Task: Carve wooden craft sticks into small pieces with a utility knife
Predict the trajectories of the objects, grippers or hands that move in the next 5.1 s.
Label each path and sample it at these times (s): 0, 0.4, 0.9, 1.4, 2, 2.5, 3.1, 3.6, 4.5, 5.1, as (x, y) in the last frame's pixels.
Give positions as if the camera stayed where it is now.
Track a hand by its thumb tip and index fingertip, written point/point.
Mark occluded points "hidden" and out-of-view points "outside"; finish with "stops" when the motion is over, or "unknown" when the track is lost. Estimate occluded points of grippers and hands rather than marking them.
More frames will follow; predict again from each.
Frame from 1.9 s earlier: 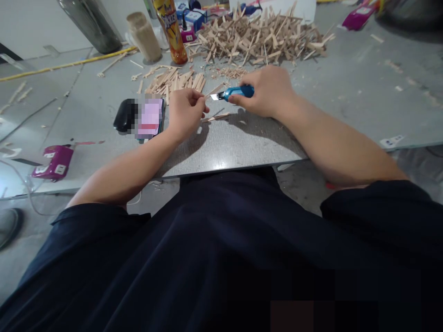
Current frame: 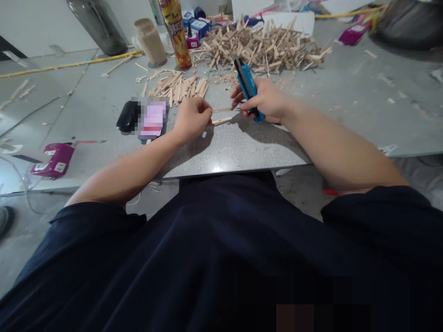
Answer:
blue utility knife: (247, 89) (239, 93) (241, 94) (242, 86) (239, 92) (240, 103) (233, 117) (231, 123) (230, 123) (236, 117)
pale wooden craft stick: (221, 110) (228, 116) (227, 107) hidden hidden (233, 88) (222, 96) (218, 100) (217, 101) (227, 105)
pale wooden craft stick: (221, 121) (221, 121) (222, 122) (221, 99) (222, 100) (225, 95) (226, 94) (227, 95) (225, 93) (222, 102)
left hand: (207, 113)/(211, 115) (213, 115)/(216, 116) (212, 126)/(212, 125) (209, 107)/(211, 109) (214, 106)/(213, 111) (217, 106)/(216, 108) (222, 108)/(215, 112) (221, 110)/(216, 111) (222, 109)/(216, 110) (227, 110)/(219, 115)
right hand: (235, 113)/(235, 98) (226, 116)/(234, 113) (230, 116)/(238, 113) (231, 104)/(240, 106) (228, 102)/(235, 102) (234, 104)/(228, 101) (233, 107)/(230, 109) (232, 108)/(227, 111) (230, 108)/(226, 111) (229, 106)/(224, 106)

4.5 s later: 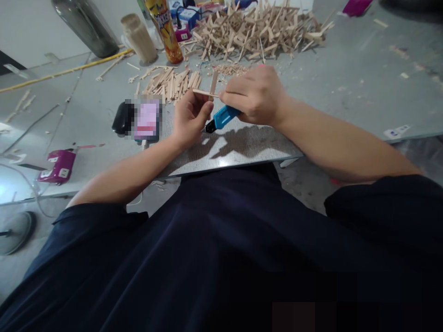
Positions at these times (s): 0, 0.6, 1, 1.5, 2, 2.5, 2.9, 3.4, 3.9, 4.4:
blue utility knife: (224, 116) (230, 109) (233, 73) (220, 95) stops
pale wooden craft stick: (208, 94) (219, 97) (216, 91) (204, 75) (203, 70) (202, 76) (202, 78) (201, 78) (196, 71) (200, 72)
pale wooden craft stick: (213, 85) (212, 95) (209, 99) (198, 86) (197, 84) (194, 89) stops
left hand: (212, 103)/(208, 104) (219, 103)/(212, 109) (214, 97)/(208, 106) (204, 92)/(198, 94) (200, 89)/(195, 95) (205, 91)/(195, 98) (206, 94)/(197, 101) (209, 93)/(197, 103) (203, 92)/(194, 100) (207, 90)/(194, 99)
right hand: (222, 100)/(219, 104) (220, 98)/(217, 99) (214, 86)/(222, 84) (213, 97)/(220, 107) (211, 98)/(217, 102) (211, 104)/(217, 105) (215, 105)/(219, 109) (214, 104)/(219, 109) (211, 99)/(218, 104) (209, 102)/(217, 106)

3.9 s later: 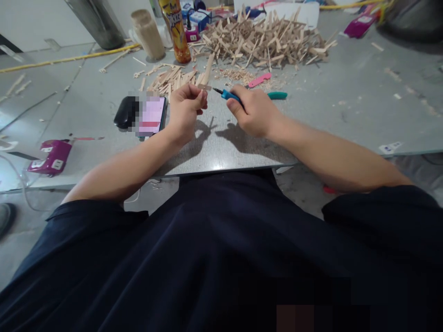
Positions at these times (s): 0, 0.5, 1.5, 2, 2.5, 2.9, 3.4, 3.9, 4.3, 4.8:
blue utility knife: (231, 97) (229, 99) (229, 101) (229, 105) (229, 98) (231, 97) (230, 99) (229, 102) (229, 103) (237, 87)
pale wooden craft stick: (208, 72) (211, 73) (212, 77) (212, 83) (210, 71) (211, 70) (213, 74) (214, 83) (215, 85) (210, 68)
right hand: (220, 101)/(225, 107) (217, 104)/(224, 108) (222, 106)/(225, 108) (223, 109)/(226, 112) (221, 103)/(224, 106) (220, 102)/(224, 105) (222, 105)/(225, 107) (224, 108)/(227, 112) (223, 108)/(228, 115) (222, 93)/(234, 100)

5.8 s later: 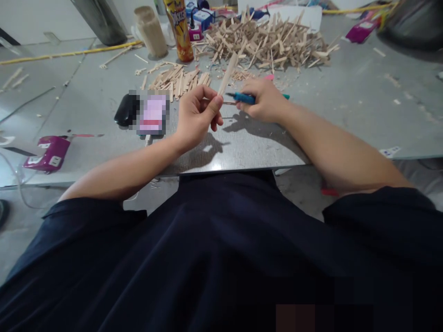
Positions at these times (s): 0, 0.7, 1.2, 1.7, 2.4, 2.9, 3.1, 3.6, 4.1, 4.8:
blue utility knife: (244, 98) (243, 100) (241, 99) (242, 104) (241, 116) (246, 103) (247, 100) (246, 104) stops
pale wooden craft stick: (227, 76) (223, 77) (223, 76) (223, 84) (226, 101) (218, 83) (222, 83) (225, 84) (224, 86) (224, 88)
pale wooden craft stick: (233, 103) (234, 121) stops
left hand: (227, 92)/(213, 104) (230, 88)/(214, 102) (230, 90)/(214, 103) (229, 95)/(211, 109) (235, 118)/(214, 120) (228, 100)/(220, 115) (228, 100)/(219, 115) (228, 104)/(223, 116) (228, 105)/(222, 119) (229, 102)/(222, 119)
right hand: (228, 112)/(242, 108) (232, 111)/(247, 108) (222, 114)/(243, 109) (224, 118)/(247, 109) (223, 126)/(247, 122) (227, 112)/(249, 108) (230, 113)/(252, 108) (225, 117)/(251, 109) stops

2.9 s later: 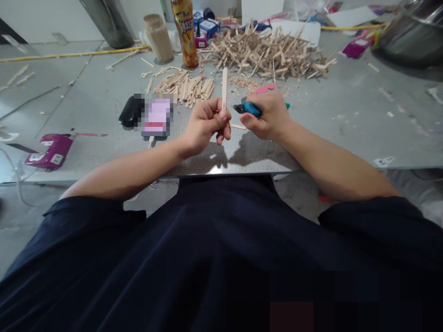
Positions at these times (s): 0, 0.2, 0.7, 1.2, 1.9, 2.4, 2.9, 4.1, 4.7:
blue utility knife: (251, 109) (251, 107) (250, 110) (248, 111) (248, 112) (246, 120) (245, 111) (248, 109) (243, 118)
pale wooden craft stick: (225, 89) (229, 90) (232, 90) (230, 93) (231, 94) (232, 106) (226, 88) (229, 88) (226, 100)
left hand: (234, 106)/(224, 120) (234, 106)/(224, 119) (234, 109)/(227, 120) (234, 110)/(226, 124) (235, 108)/(226, 124) (239, 122)/(225, 134) (236, 101)/(227, 123) (233, 101)/(227, 121) (239, 116)/(225, 129)
right hand: (232, 117)/(253, 115) (235, 118)/(256, 114) (229, 122)/(254, 115) (230, 121)/(253, 116) (230, 123)/(254, 117) (227, 131)/(252, 124) (228, 119)/(249, 119) (229, 119)/(252, 116) (227, 123)/(246, 125)

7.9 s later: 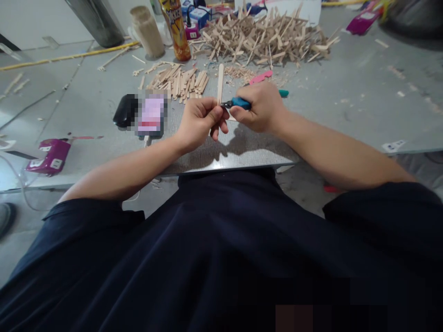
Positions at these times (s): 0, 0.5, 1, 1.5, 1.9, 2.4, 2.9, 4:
blue utility knife: (240, 103) (240, 97) (241, 103) (238, 105) (238, 96) (238, 90) (238, 97) (239, 96)
pale wooden craft stick: (220, 85) (217, 79) (219, 84) (216, 87) (212, 76) (208, 75) (211, 77) (215, 78)
left hand: (231, 99)/(221, 120) (225, 88)/(218, 115) (229, 94)/(221, 118) (228, 97)/(219, 120) (219, 92)/(217, 112) (218, 82)/(216, 110) (218, 87)/(218, 110) (217, 86)/(217, 110)
right hand: (219, 110)/(241, 112) (219, 110)/(237, 107) (225, 113)/(249, 110) (218, 110)/(243, 112) (218, 105)/(241, 104) (220, 98)/(238, 98) (220, 104)/(242, 108) (218, 103)/(250, 105)

